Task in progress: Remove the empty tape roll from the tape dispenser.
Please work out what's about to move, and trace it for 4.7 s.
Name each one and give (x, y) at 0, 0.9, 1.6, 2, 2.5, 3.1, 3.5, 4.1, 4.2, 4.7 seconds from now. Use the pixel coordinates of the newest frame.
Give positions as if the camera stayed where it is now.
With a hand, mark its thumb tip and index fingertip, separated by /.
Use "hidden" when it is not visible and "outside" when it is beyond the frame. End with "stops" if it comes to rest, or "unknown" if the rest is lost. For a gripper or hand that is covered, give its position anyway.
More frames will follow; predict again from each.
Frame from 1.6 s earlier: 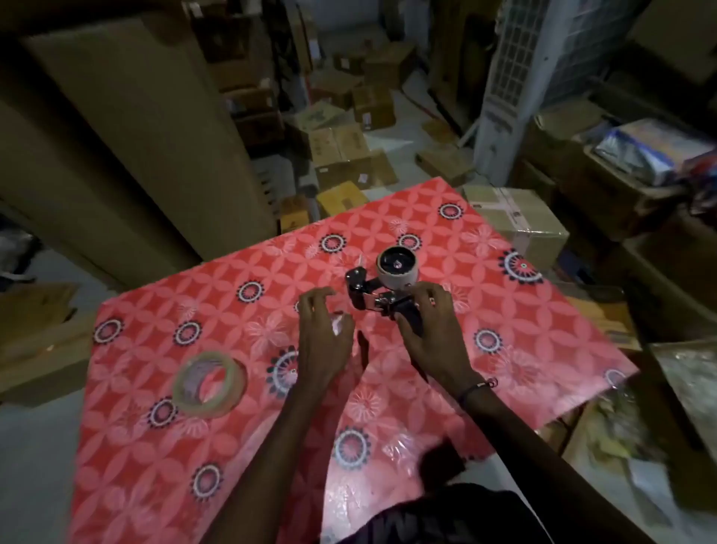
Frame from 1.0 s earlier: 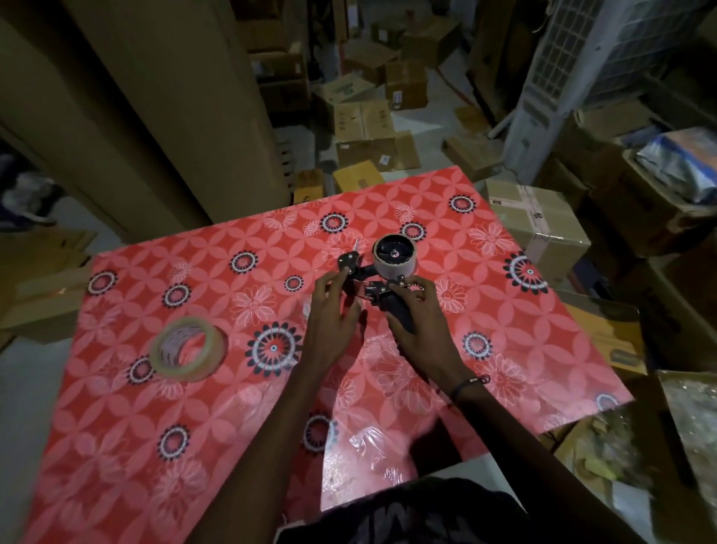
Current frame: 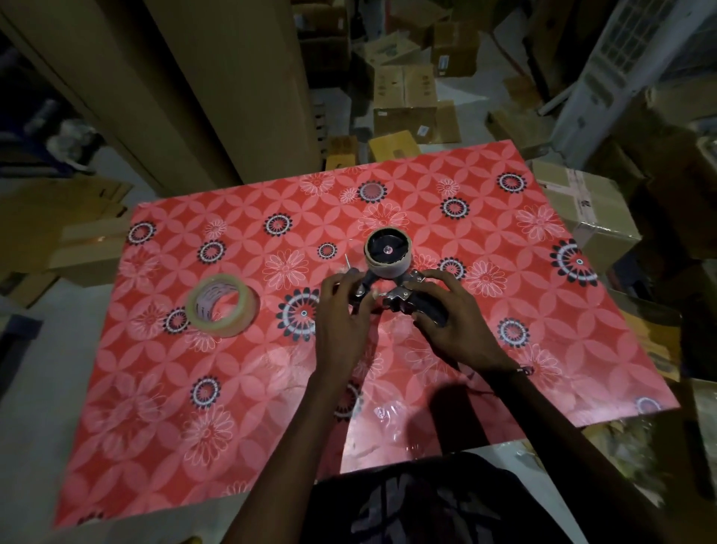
black tape dispenser: (392, 292) (341, 281) (359, 241) (374, 240) (382, 255) (350, 239) (346, 253) (355, 293) (357, 297) (364, 312)
empty white tape core: (388, 252) (320, 244) (347, 190) (344, 195) (337, 241) (335, 189) (342, 211) (350, 250) (352, 254) (355, 271)
left hand: (371, 292)/(363, 275) (322, 309)/(301, 285) (336, 247)/(298, 219) (342, 259)/(313, 228) (340, 273)/(317, 239) (304, 242)/(288, 225) (297, 236)/(293, 226) (314, 291)/(305, 273) (316, 297)/(308, 279) (326, 309)/(315, 294)
right hand: (416, 314)/(406, 282) (341, 284)/(371, 251) (379, 228)/(382, 225) (391, 245)/(402, 215) (398, 276)/(404, 228) (364, 237)/(364, 227) (364, 235)/(366, 232) (373, 283)/(377, 276) (376, 287)/(381, 279) (383, 296)/(386, 290)

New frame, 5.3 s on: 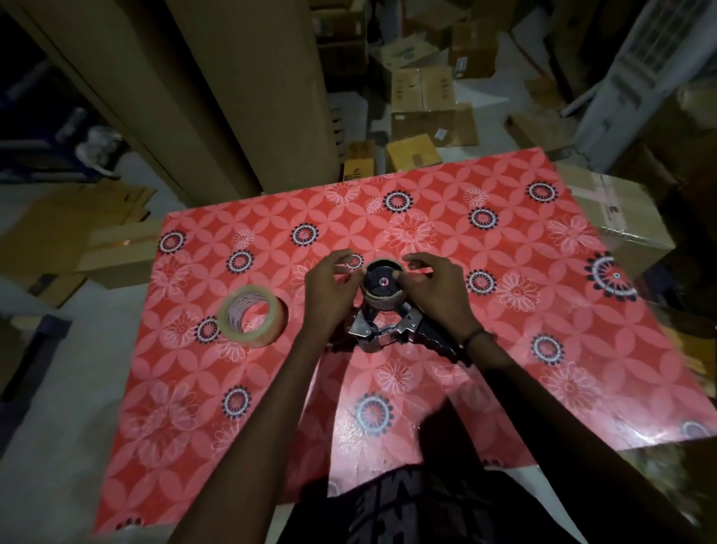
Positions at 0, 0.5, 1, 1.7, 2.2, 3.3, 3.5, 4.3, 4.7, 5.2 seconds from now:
black tape dispenser: (399, 325) (401, 323) (402, 325) (401, 326) (401, 330) (400, 333) (400, 332) (405, 324) (411, 322) (415, 321)
empty white tape core: (384, 284) (380, 286) (377, 291) stops
left hand: (362, 270)/(351, 254) (373, 276)/(369, 266) (370, 281)/(360, 271) (367, 284)/(364, 272) (360, 292)/(355, 291) (359, 288)/(354, 281) (360, 288)/(355, 282) (393, 305)/(363, 281) (399, 296)/(349, 285) (399, 290)/(353, 289)
right hand: (396, 273)/(405, 259) (390, 273)/(392, 262) (384, 277)/(387, 269) (386, 278)/(382, 270) (382, 284)/(383, 268) (378, 285)/(383, 276) (378, 283)/(381, 277) (407, 302)/(412, 285) (423, 313)/(419, 292) (421, 313)/(419, 293)

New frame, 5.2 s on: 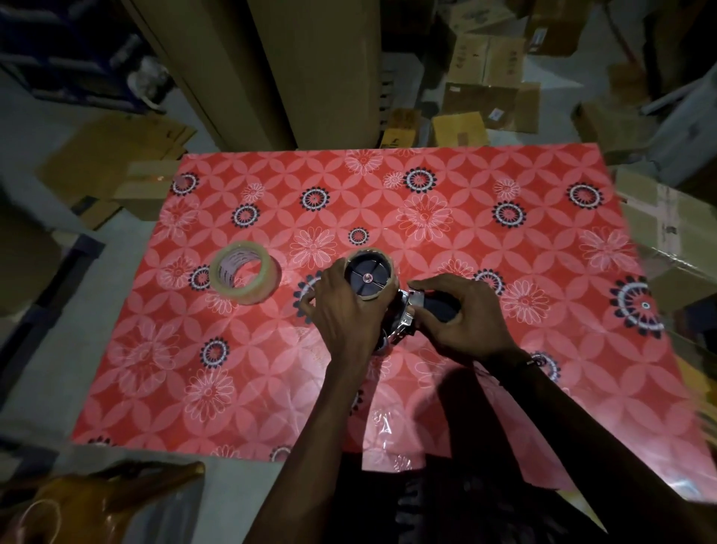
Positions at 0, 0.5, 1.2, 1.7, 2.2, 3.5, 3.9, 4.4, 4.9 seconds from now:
empty white tape core: (369, 276) (370, 274) (371, 274) (374, 275) (373, 274) (373, 271) (371, 265) (365, 266) (382, 262)
left hand: (393, 276)/(347, 265) (397, 271)/(355, 262) (397, 270)/(357, 258) (398, 267)/(365, 258) (405, 278)/(361, 254) (401, 272)/(359, 262) (400, 264)/(359, 254) (379, 261)/(330, 245) (354, 257)/(355, 259)
right hand: (411, 305)/(414, 283) (410, 303)/(414, 282) (409, 302)/(415, 281) (410, 302)/(415, 280) (411, 300)/(413, 280) (412, 300)/(411, 280) (410, 299)/(411, 279) (412, 296)/(418, 257) (390, 276)/(400, 231)

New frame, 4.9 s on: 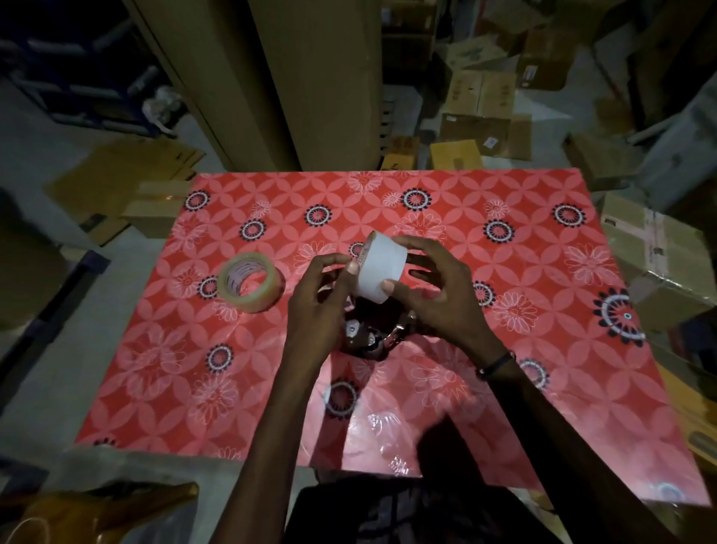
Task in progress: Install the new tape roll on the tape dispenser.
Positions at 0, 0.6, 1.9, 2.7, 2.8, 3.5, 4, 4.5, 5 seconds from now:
empty white tape core: (379, 267) (296, 248) (223, 220) (242, 232) stops
full clear tape roll: (250, 283) (250, 283) (250, 283) (250, 283) (250, 283) (250, 279) (250, 237) (261, 224) (286, 224)
left hand: (353, 263)/(354, 265) (275, 246)/(275, 226) (195, 223)/(197, 212) (217, 246)/(222, 232) (213, 250)/(213, 235) (224, 292)/(225, 279) (211, 249)/(216, 242) (217, 234)/(219, 221) (246, 228)/(246, 210)
right hand: (385, 281)/(395, 241) (299, 236)/(308, 209) (213, 217)/(238, 188) (246, 239)/(259, 214) (246, 241)/(260, 216) (240, 301)/(270, 259) (235, 219)/(255, 207) (255, 188)/(257, 192) (277, 183)/(287, 187)

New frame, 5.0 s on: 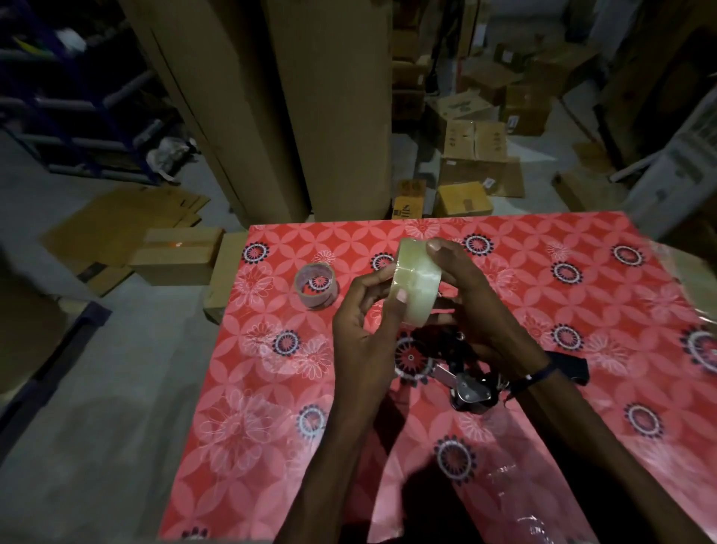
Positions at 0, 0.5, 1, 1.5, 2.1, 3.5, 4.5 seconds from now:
full clear tape roll: (416, 282) (442, 291) (445, 285) (448, 282) (446, 283) (435, 286) (435, 287)
left hand: (397, 289)/(393, 271) (437, 310)/(435, 271) (440, 297)/(436, 259) (447, 301)/(437, 254) (444, 299)/(440, 251) (435, 291)/(427, 257) (437, 289)/(419, 255)
right hand: (427, 244)/(414, 245) (464, 260)/(442, 263) (472, 265)/(453, 259) (476, 255)/(462, 250) (468, 262)/(452, 256) (463, 265)/(442, 262) (465, 259)/(450, 246)

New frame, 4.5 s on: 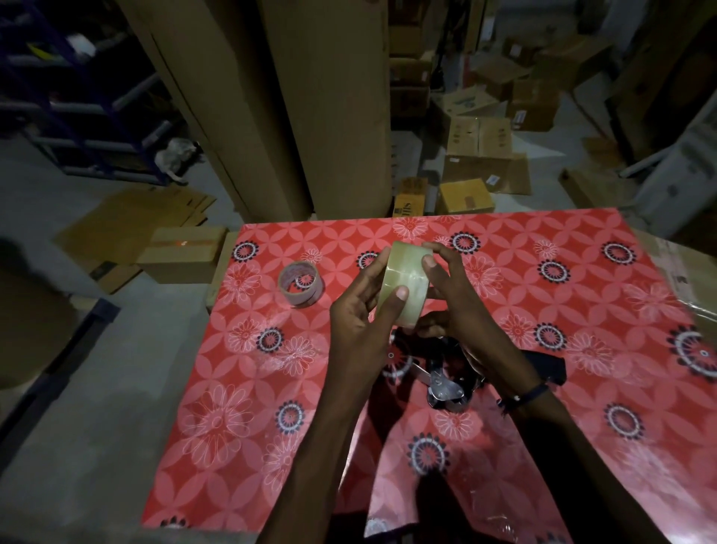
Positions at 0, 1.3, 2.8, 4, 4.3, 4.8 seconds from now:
full clear tape roll: (404, 285) (425, 277) (449, 323) (444, 325) stops
left hand: (398, 288)/(383, 253) (380, 289)/(380, 284) (389, 306)/(395, 314) (436, 342)/(423, 296) (431, 345)/(422, 297) (442, 349)/(424, 297)
right hand: (424, 257)/(417, 244) (428, 291)/(458, 261) (440, 359)/(454, 293) (444, 357)/(453, 287) (445, 346)/(454, 283) (446, 351)/(455, 291)

